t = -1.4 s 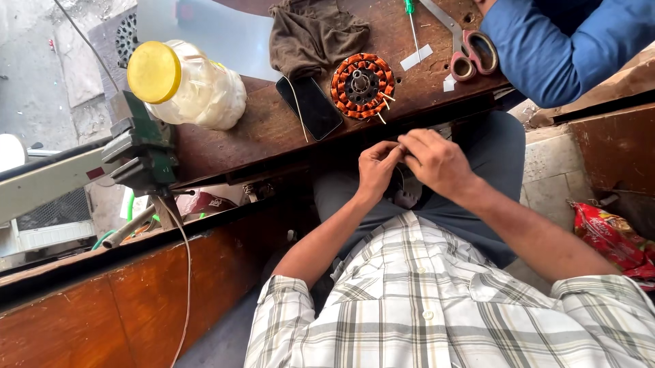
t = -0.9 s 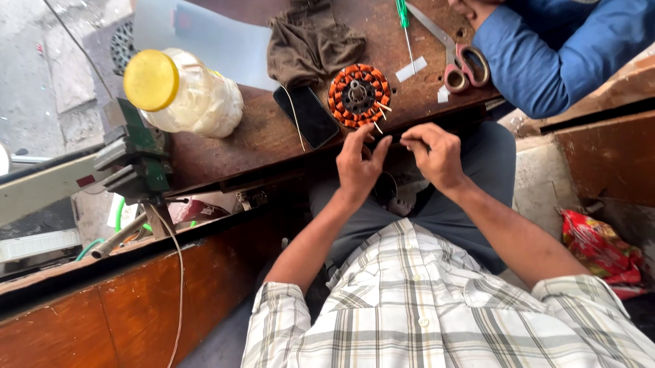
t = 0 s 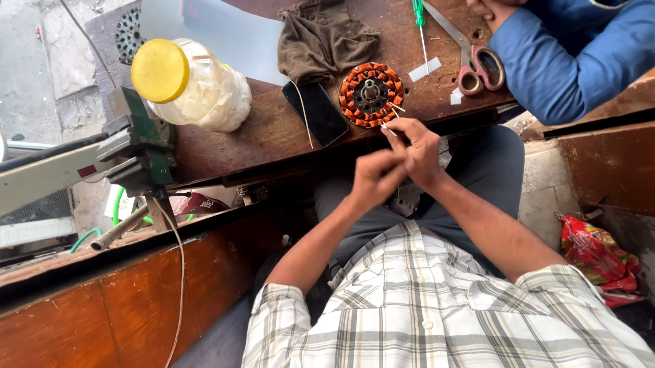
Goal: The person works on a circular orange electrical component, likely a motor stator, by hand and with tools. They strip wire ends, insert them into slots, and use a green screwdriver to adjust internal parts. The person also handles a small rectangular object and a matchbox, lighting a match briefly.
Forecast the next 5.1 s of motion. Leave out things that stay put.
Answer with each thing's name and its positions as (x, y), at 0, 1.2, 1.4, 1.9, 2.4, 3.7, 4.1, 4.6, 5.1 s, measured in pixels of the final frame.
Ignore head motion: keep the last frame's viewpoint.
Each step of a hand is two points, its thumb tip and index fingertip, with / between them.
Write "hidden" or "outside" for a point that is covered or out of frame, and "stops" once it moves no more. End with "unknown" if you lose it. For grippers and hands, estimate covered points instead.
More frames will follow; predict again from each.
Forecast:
left hand: (406, 163)/(407, 156) (376, 124)/(366, 97) (379, 123)/(366, 97) (381, 124)/(368, 98) (380, 122)/(364, 94) (405, 141)/(400, 132) (378, 116)/(375, 116) (387, 114)/(381, 112) (397, 129)/(397, 121)
right hand: (387, 131)/(392, 123) (389, 115)/(393, 114) (389, 116)/(394, 116) (387, 113)/(391, 111) (397, 132)/(390, 111) (416, 146)/(419, 132) (421, 138)/(424, 133) (407, 136)/(409, 126) (400, 117)/(399, 105)

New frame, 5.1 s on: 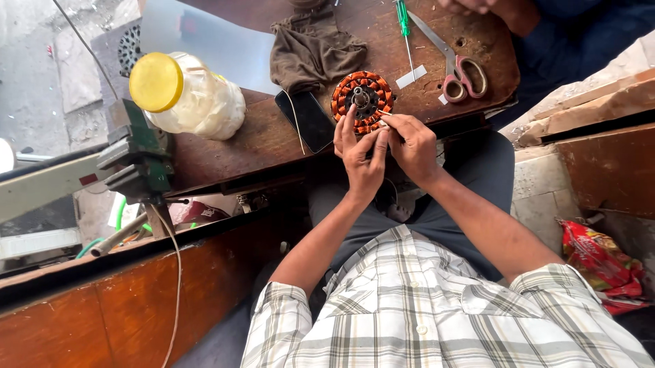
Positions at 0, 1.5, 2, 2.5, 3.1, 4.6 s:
left hand: (386, 137)/(385, 130) (382, 124)/(351, 98) (381, 124)/(352, 98) (380, 121)/(348, 94) (377, 119)/(346, 93) (376, 134)/(367, 122)

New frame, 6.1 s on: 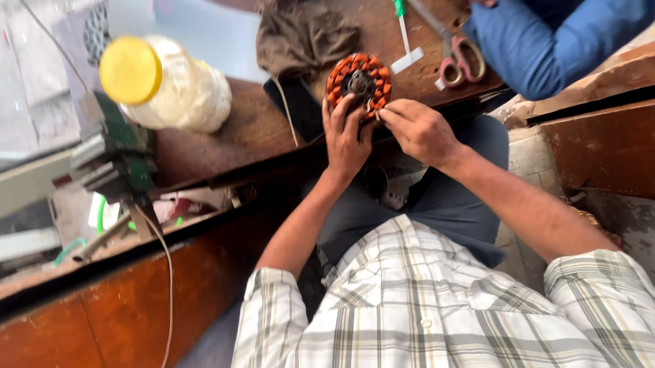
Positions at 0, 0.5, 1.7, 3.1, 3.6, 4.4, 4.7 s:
left hand: (370, 120)/(362, 109) (393, 165)/(386, 154) (376, 128)/(350, 117) (379, 121)/(376, 111) (390, 127)/(387, 117) (317, 110)/(297, 98) (319, 115)/(306, 101)
right hand: (390, 125)/(384, 114) (423, 115)/(438, 81) (409, 130)/(410, 124) (374, 114)/(374, 101) (372, 103)/(377, 95) (370, 97)/(372, 92) (376, 97)/(377, 91)

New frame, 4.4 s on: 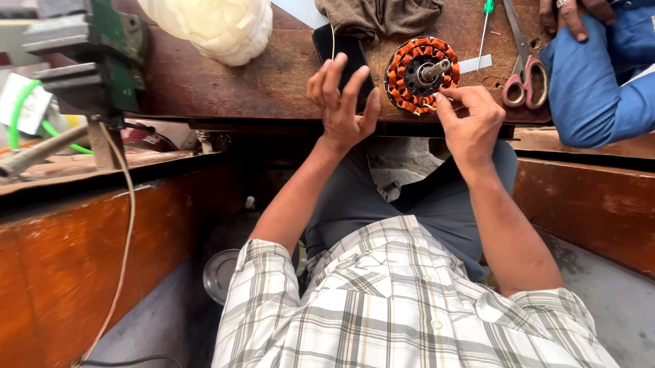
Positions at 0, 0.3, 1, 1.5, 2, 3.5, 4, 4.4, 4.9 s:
round motor stator with orange copper windings: (422, 75) (422, 75) (422, 75) (422, 75) (422, 75) (443, 77) (441, 81) stops
green-handled screwdriver: (487, 13) (487, 13) (487, 13) (487, 13) (487, 13) (513, 83) (503, 123) (502, 115) (483, 142)
left hand: (380, 90)/(367, 69) (381, 96)/(374, 77) (381, 98)/(376, 82) (382, 91)/(377, 77) (381, 94)/(376, 78) (438, 120)/(449, 59) stops
right hand: (442, 96)/(445, 92) (448, 99)/(452, 93) (441, 100)/(444, 90) (433, 117)/(443, 90) (448, 113)/(440, 99) (476, 95)/(486, 86) (463, 112)/(475, 111) (461, 117)/(472, 113) (455, 128)/(462, 127)

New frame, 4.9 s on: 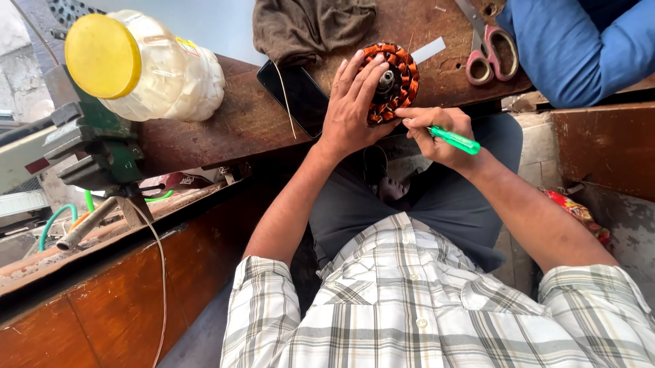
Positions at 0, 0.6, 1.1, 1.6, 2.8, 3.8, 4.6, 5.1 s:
round motor stator with orange copper windings: (384, 83) (384, 79) (383, 84) (381, 80) (418, 101) (405, 141) (393, 170) (389, 183)
green-handled screwdriver: (438, 133) (413, 160) (465, 113) (440, 130) (461, 47) (473, 123) (454, 202) (455, 210)
left hand: (397, 118)/(385, 62) (395, 120)/(384, 61) (397, 117)/(382, 62) (393, 115)/(380, 62) (388, 86)/(412, 75) (357, 110)/(402, 103) (376, 130)/(415, 136) (378, 149)/(408, 145)
right hand: (410, 124)/(416, 122) (399, 144)/(395, 136) (422, 107)/(423, 114) (410, 121)/(415, 120) (416, 105)/(429, 48) (411, 128)/(425, 123) (417, 174)/(411, 172) (415, 183)/(411, 180)

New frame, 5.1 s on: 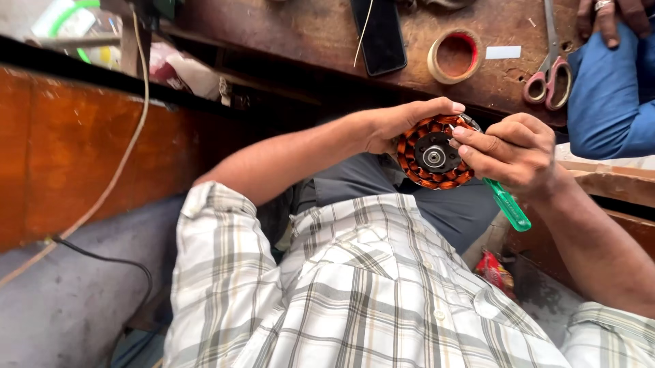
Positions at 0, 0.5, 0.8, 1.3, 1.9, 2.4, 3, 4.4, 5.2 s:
round motor stator with orange copper windings: (437, 150) (436, 147) (438, 148) (441, 142) (446, 134) (485, 41) (484, 40) (491, 42) (517, 46)
green-handled screwdriver: (497, 191) (509, 152) (521, 141) (533, 146) (621, 76) (556, 25) stops
left hand: (457, 106)/(458, 132) (445, 104)/(453, 128) (451, 104)/(454, 129) (452, 93)/(456, 123) (456, 94)/(459, 118) (481, 75)/(482, 15) (456, 92)/(464, 48) (473, 70)/(472, 63) (475, 83)/(494, 57)
right hand: (464, 158)/(467, 150) (450, 131)/(464, 133) (452, 128)/(468, 127) (462, 122)/(479, 122) (554, 68)/(561, 66) (526, 55)/(534, 54) (486, 73)/(491, 59) (474, 88)/(495, 61) (484, 87)/(489, 77)

